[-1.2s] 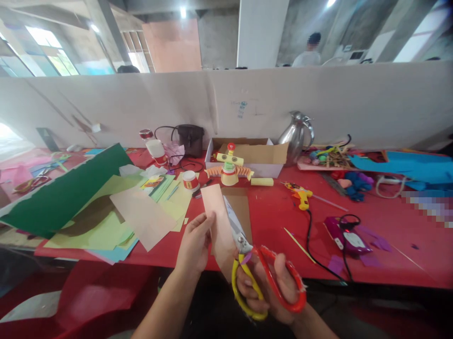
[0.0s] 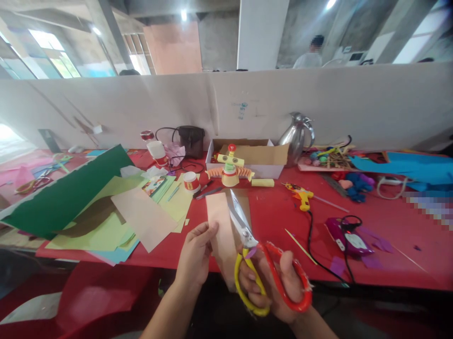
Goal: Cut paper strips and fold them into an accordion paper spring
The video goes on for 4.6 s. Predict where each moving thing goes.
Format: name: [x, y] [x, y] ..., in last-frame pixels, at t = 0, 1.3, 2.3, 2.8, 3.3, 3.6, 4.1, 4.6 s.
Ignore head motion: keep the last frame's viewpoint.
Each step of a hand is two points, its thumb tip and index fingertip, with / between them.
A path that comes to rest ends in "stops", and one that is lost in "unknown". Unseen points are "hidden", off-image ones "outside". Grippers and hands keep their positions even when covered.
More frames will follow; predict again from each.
scissors with red and yellow handles: [253, 250] [254, 251] [276, 213] [278, 210] [277, 209] [280, 209] [284, 210] [284, 210]
pale pink paper strip: [223, 237] [213, 228] [213, 228] [213, 228] [213, 228] [213, 228] [222, 234] [213, 240]
left hand: [219, 224]/[219, 228] [231, 215]/[229, 218] unknown
right hand: [290, 250]/[246, 251] [284, 251]/[248, 261] [272, 219]/[279, 208] [322, 231]/[320, 231] [277, 221]/[280, 213] [287, 225]/[287, 213] [226, 251]/[229, 228] [236, 247]/[238, 246]

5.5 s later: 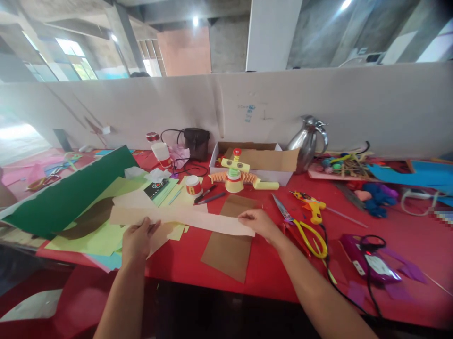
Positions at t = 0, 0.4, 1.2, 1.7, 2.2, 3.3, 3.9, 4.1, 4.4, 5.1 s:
pale pink paper strip: [209, 222] [217, 216] [217, 219] [215, 208] [215, 208] [205, 225] [210, 218] [210, 218] [213, 218] [216, 218]
pale pink paper strip: [147, 216] [158, 219] [169, 217] stops
left hand: [151, 218]/[148, 224] [169, 219]/[150, 206] [190, 221]/[189, 215] [176, 213]/[176, 212] [173, 216]/[171, 217] [221, 229]/[225, 229] [221, 224]/[222, 227] [221, 221]/[219, 224] [220, 220]/[217, 223] [223, 218]/[216, 222]
right hand: [239, 219]/[237, 220] [245, 213]/[242, 213] [250, 208]/[251, 206] [254, 204]/[252, 202] [254, 210]/[254, 210] [242, 227]/[243, 227] [247, 225]/[248, 228] [248, 224]/[249, 228] [249, 223]/[250, 227] [249, 220]/[248, 222]

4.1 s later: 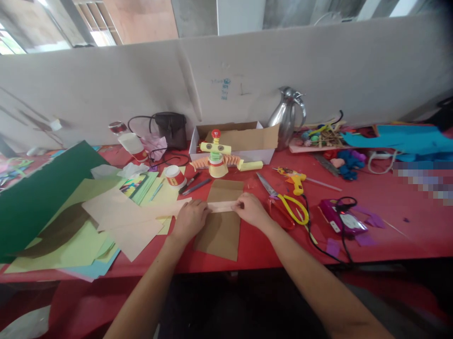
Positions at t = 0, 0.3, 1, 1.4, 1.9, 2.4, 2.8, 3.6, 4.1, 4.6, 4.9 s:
pale pink paper strip: [197, 207] [200, 207] [203, 206] [199, 209] [196, 210] [196, 207] [197, 205] [199, 204] [198, 202] [205, 215] [211, 249]
left hand: [207, 209]/[206, 212] [206, 208]/[204, 211] [209, 205]/[202, 210] [194, 209]/[193, 212] [175, 215]/[182, 211] [212, 212]/[215, 212] [209, 203]/[211, 203] [216, 204]/[216, 202] [214, 205]/[217, 201] [226, 203]/[221, 204] [239, 208]/[235, 206]
right hand: [234, 207]/[236, 210] [235, 206]/[237, 210] [236, 202]/[235, 205] [235, 204]/[236, 205] [235, 206]/[233, 206] [233, 208]/[231, 206] [233, 201]/[233, 203] [235, 198]/[234, 199] [234, 198]/[233, 201] [235, 198]/[233, 189] [233, 198]/[232, 188]

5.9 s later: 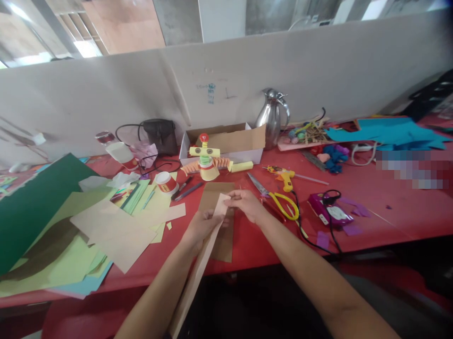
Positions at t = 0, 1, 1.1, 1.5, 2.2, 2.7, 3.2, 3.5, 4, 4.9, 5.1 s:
pale pink paper strip: [203, 258] [212, 225] [187, 254] [193, 255] [196, 257] [206, 228] [198, 227] [200, 230] [202, 232] [205, 256] [208, 256]
left hand: [226, 215]/[227, 215] [214, 225]/[220, 218] [220, 223]/[224, 219] [227, 219]/[224, 230] [223, 210]/[221, 220] [204, 243]/[207, 236] [175, 248]/[176, 244] [172, 260]/[178, 250] [174, 278]/[183, 263] [210, 210]/[217, 219] [221, 212]/[224, 219]
right hand: [223, 203]/[225, 199] [226, 209]/[225, 210] [226, 211]/[225, 211] [227, 214]/[224, 215] [219, 205]/[220, 208] [231, 190]/[232, 195] [228, 197]/[229, 200] [228, 197]/[228, 200] [226, 193]/[227, 198] [219, 199]/[219, 205] [219, 200]/[220, 206]

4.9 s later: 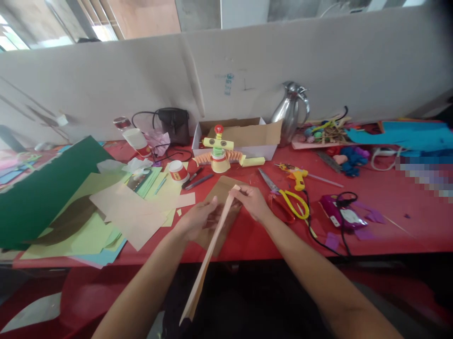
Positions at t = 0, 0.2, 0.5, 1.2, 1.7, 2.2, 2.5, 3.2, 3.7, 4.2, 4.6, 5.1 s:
pale pink paper strip: [214, 242] [217, 243] [211, 243] [217, 242] [214, 244] [220, 242] [223, 234] [223, 231] [224, 227] [214, 218] [209, 241] [215, 234]
left hand: [221, 199]/[227, 208] [232, 202]/[234, 209] [232, 204]/[232, 211] [233, 216]/[235, 216] [232, 221]/[237, 216] [231, 227]/[235, 220] [231, 230]/[234, 228] [226, 237]/[230, 231] [216, 250]/[221, 245] [192, 251]/[197, 247] [205, 243]/[215, 231] [235, 205]/[235, 208]
right hand: [231, 190]/[229, 195] [231, 191]/[231, 197] [231, 191]/[232, 197] [234, 191]/[236, 196] [236, 191]/[238, 195] [240, 189]/[241, 193] [243, 187]/[243, 191] [245, 186]/[246, 190] [248, 184]/[249, 186] [243, 182]/[243, 187] [235, 186]/[235, 193] [230, 194]/[230, 195]

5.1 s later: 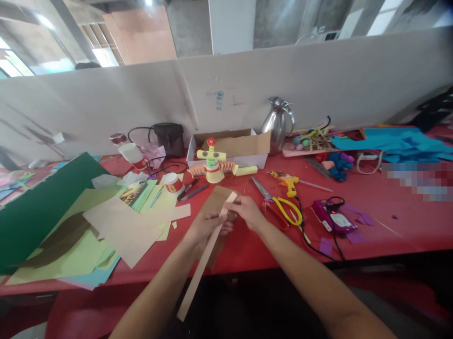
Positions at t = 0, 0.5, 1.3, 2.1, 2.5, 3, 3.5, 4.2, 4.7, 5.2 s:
pale pink paper strip: [210, 247] [213, 237] [210, 216] [210, 220] [210, 220] [210, 222] [212, 219] [221, 230] [219, 235] [213, 236]
left hand: [229, 215]/[230, 219] [207, 257]/[209, 268] [186, 238]/[180, 226] [179, 243]/[180, 232] [176, 245]/[178, 245] [175, 249]/[181, 252] [185, 245]/[182, 239] [203, 268]/[210, 253] [203, 268]/[207, 254] [205, 271]/[206, 263]
right hand: [224, 205]/[224, 205] [229, 198]/[234, 203] [237, 193]/[242, 196] [236, 195]/[240, 198] [235, 195]/[240, 198] [235, 194]/[240, 197] [238, 191]/[239, 194] [237, 195]/[240, 198] [232, 198]/[235, 200] [224, 202]/[223, 202]

